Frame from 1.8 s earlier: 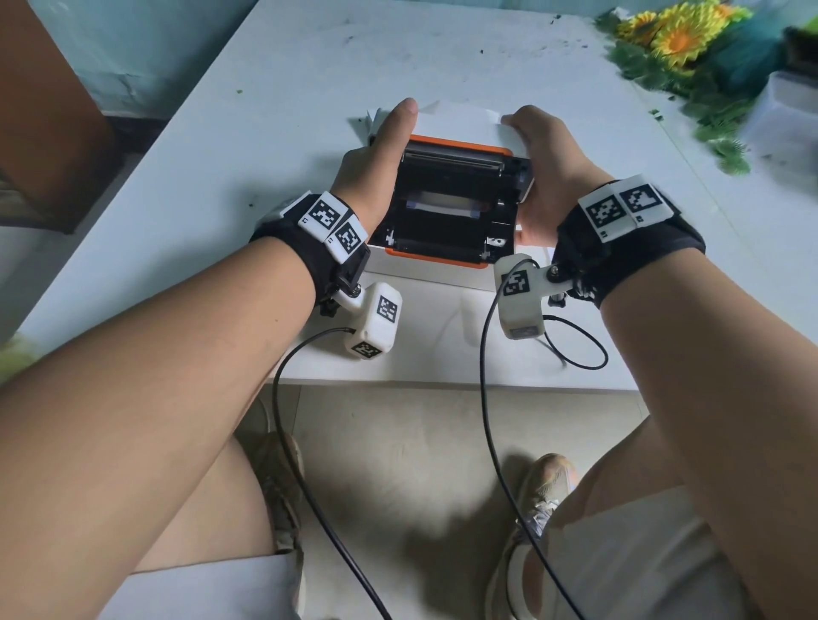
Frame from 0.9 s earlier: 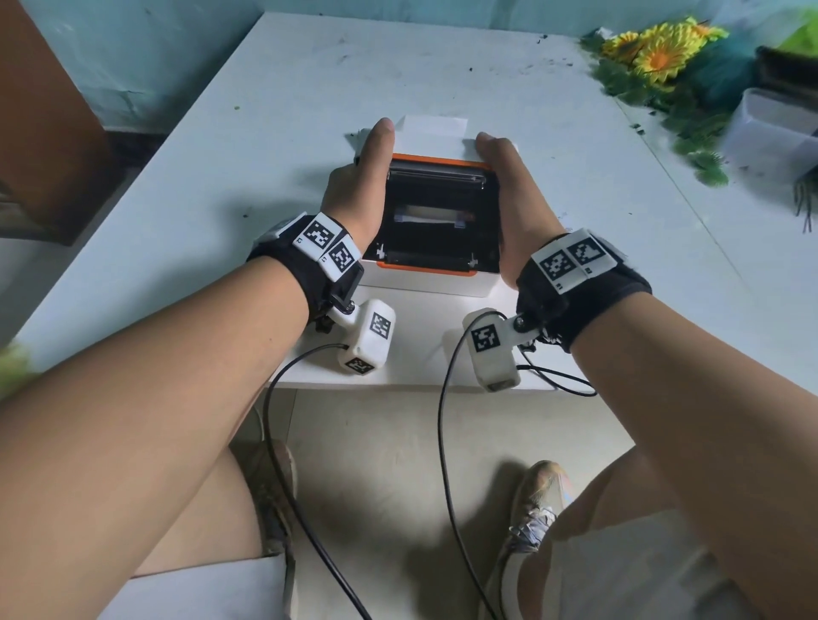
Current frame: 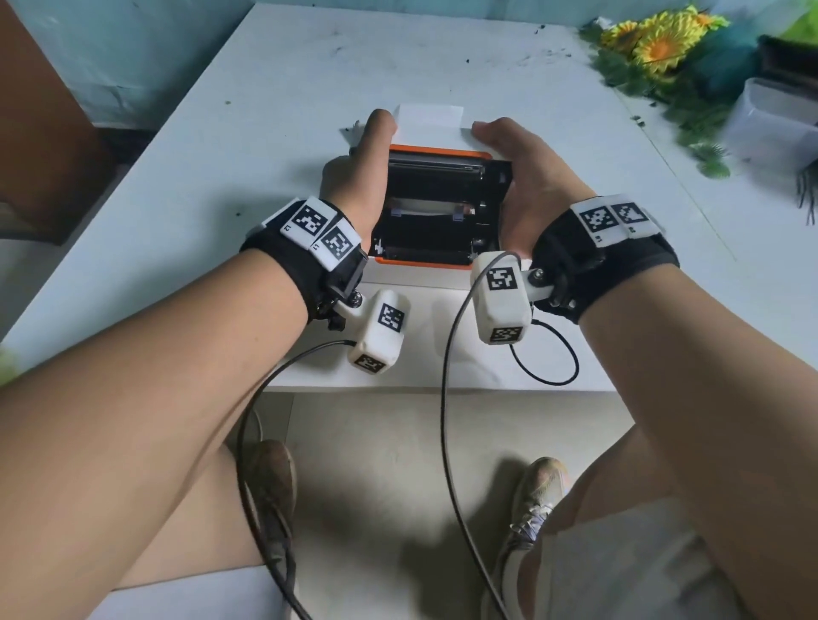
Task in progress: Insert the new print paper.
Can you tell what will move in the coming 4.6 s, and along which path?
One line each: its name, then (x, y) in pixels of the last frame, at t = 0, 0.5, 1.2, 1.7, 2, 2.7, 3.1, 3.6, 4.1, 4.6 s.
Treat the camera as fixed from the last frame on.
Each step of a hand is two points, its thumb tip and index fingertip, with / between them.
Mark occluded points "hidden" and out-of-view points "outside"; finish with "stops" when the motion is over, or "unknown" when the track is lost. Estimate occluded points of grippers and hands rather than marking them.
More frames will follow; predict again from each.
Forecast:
white print paper strip: (429, 207) (427, 210) (426, 214) (427, 218) stops
left hand: (394, 122)/(395, 170) (389, 123)/(391, 169) (389, 115)/(395, 164) (389, 115)/(395, 164) (391, 114)/(393, 166) (385, 119)/(375, 170) (378, 124)/(363, 173) (394, 113)/(399, 164) (384, 119)/(387, 168) (381, 120)/(375, 172)
right hand: (465, 138)/(449, 166) (468, 135)/(442, 175) (469, 133)/(444, 176) (468, 129)/(446, 175) (470, 134)/(450, 178) (470, 134)/(454, 173) (474, 136)/(460, 175) (474, 133)/(456, 173) (496, 114)/(449, 164) (486, 115)/(453, 173)

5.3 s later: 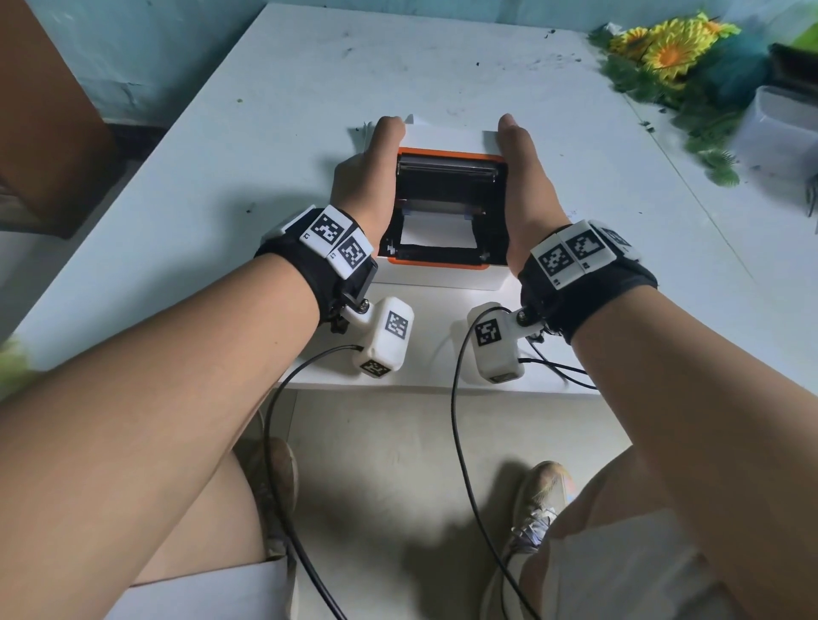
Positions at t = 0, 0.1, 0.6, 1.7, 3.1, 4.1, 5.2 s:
white print paper strip: (437, 228) (439, 227) (440, 231) (443, 238) (438, 248) stops
left hand: (401, 120)/(392, 168) (398, 121)/(389, 169) (400, 122)/(396, 170) (395, 124)/(385, 174) (404, 121)/(417, 165) (413, 133)/(423, 149) (412, 137)/(421, 150)
right hand: (502, 120)/(464, 173) (501, 119)/(465, 172) (500, 121)/(466, 170) (495, 125)/(466, 172) (498, 132)/(461, 176) (489, 137)/(471, 162) (482, 138)/(468, 170)

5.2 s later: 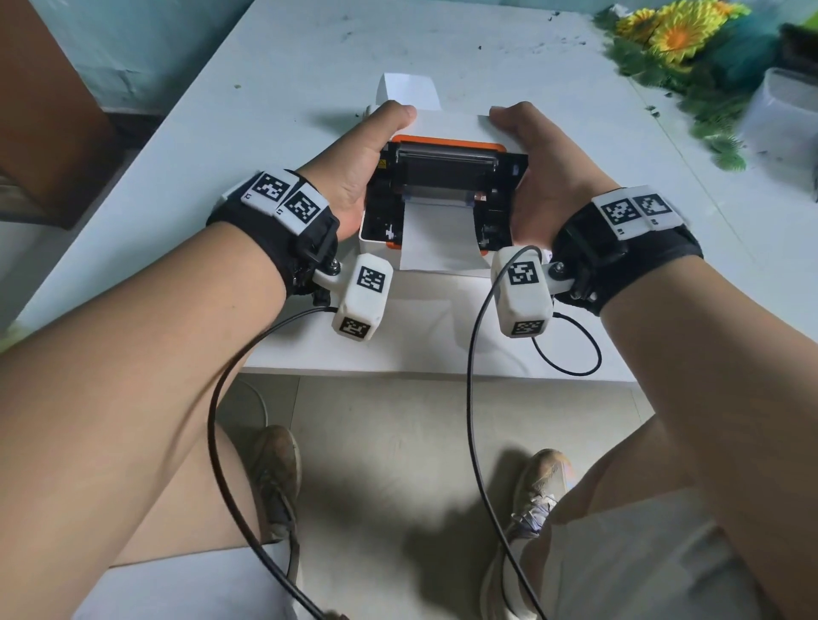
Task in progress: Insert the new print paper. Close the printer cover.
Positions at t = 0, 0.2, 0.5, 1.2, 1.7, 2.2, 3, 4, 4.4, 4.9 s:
white and orange label printer: (444, 194) (443, 195) (443, 195) (442, 196) (438, 200) (439, 208) (444, 224) (440, 217) (437, 204) (436, 201)
left hand: (411, 121)/(421, 134) (412, 120)/(421, 134) (412, 122)/(425, 132) (408, 129)/(429, 136) (407, 147)/(417, 145) (400, 169)/(388, 151) (393, 239)/(410, 188) (420, 179)/(408, 160) (422, 163)/(380, 138) (413, 150)/(394, 188)
right hand: (483, 121)/(469, 154) (484, 123)/(469, 155) (481, 123)/(460, 160) (493, 127)/(475, 142) (488, 148)/(471, 157) (492, 166)/(506, 169) (489, 198)/(503, 169) (491, 181)/(494, 193) (481, 173)/(482, 178) (493, 183)/(495, 184)

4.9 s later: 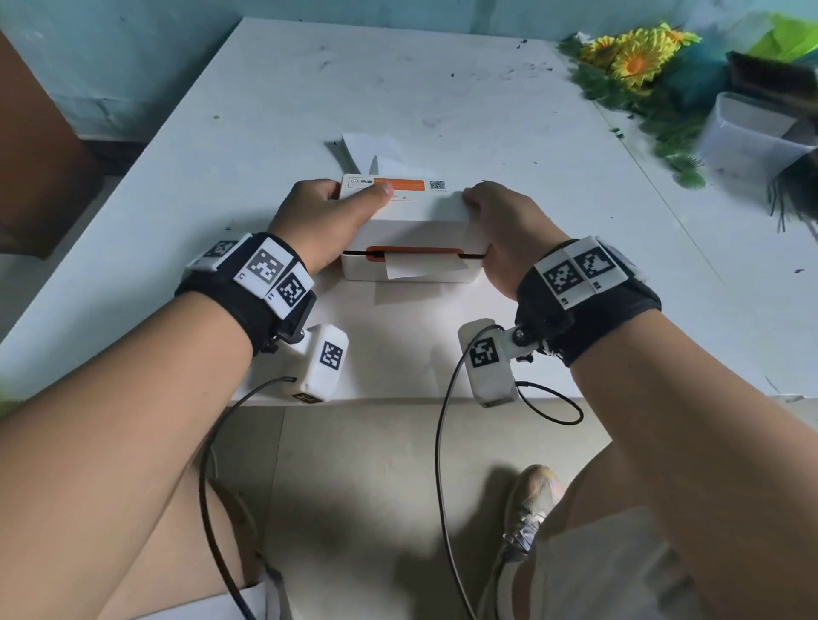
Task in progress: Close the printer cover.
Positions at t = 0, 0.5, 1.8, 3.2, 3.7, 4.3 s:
white and orange label printer: (413, 228) (412, 228) (416, 228) (410, 224) (390, 226) (396, 227)
left hand: (388, 182)/(372, 216) (376, 181)/(347, 223) (420, 195)/(384, 210) (362, 199)/(369, 198) (360, 185)/(348, 201) (379, 201)/(334, 197)
right hand: (468, 208)/(469, 210) (429, 163)/(464, 188) (446, 266)/(462, 263) (442, 204)/(455, 210) (420, 207)/(436, 212) (427, 200)/(437, 211)

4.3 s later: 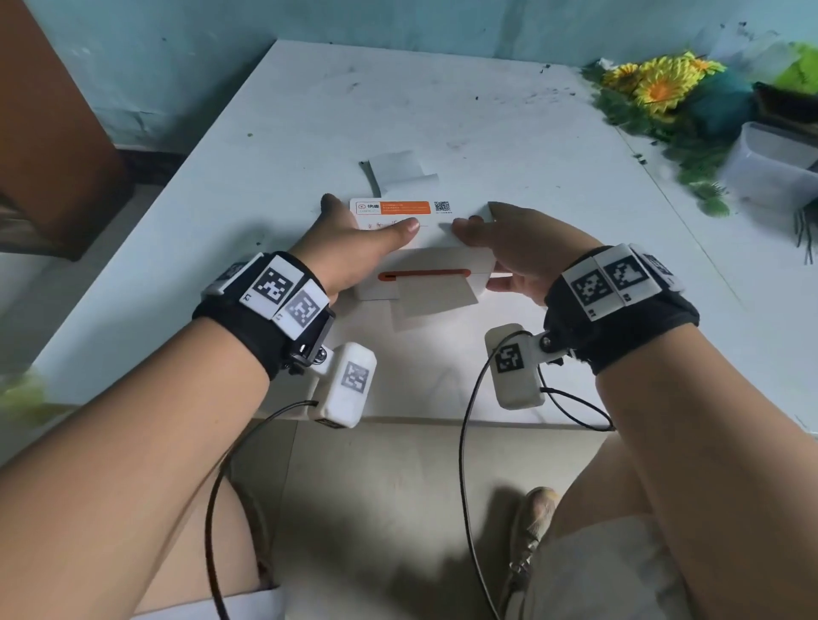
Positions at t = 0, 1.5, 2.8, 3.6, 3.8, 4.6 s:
white and orange label printer: (422, 248) (435, 254) (452, 254) (452, 236) stops
left hand: (407, 223)/(362, 216) (374, 161)/(383, 203) (398, 243)/(407, 223) (413, 208)/(414, 198) (415, 209)/(415, 197) (399, 209)/(412, 201)
right hand: (454, 223)/(463, 234) (452, 235)/(470, 230) (501, 245)/(503, 229) (501, 209)/(494, 236) (501, 209)/(494, 234) (503, 221)/(499, 226)

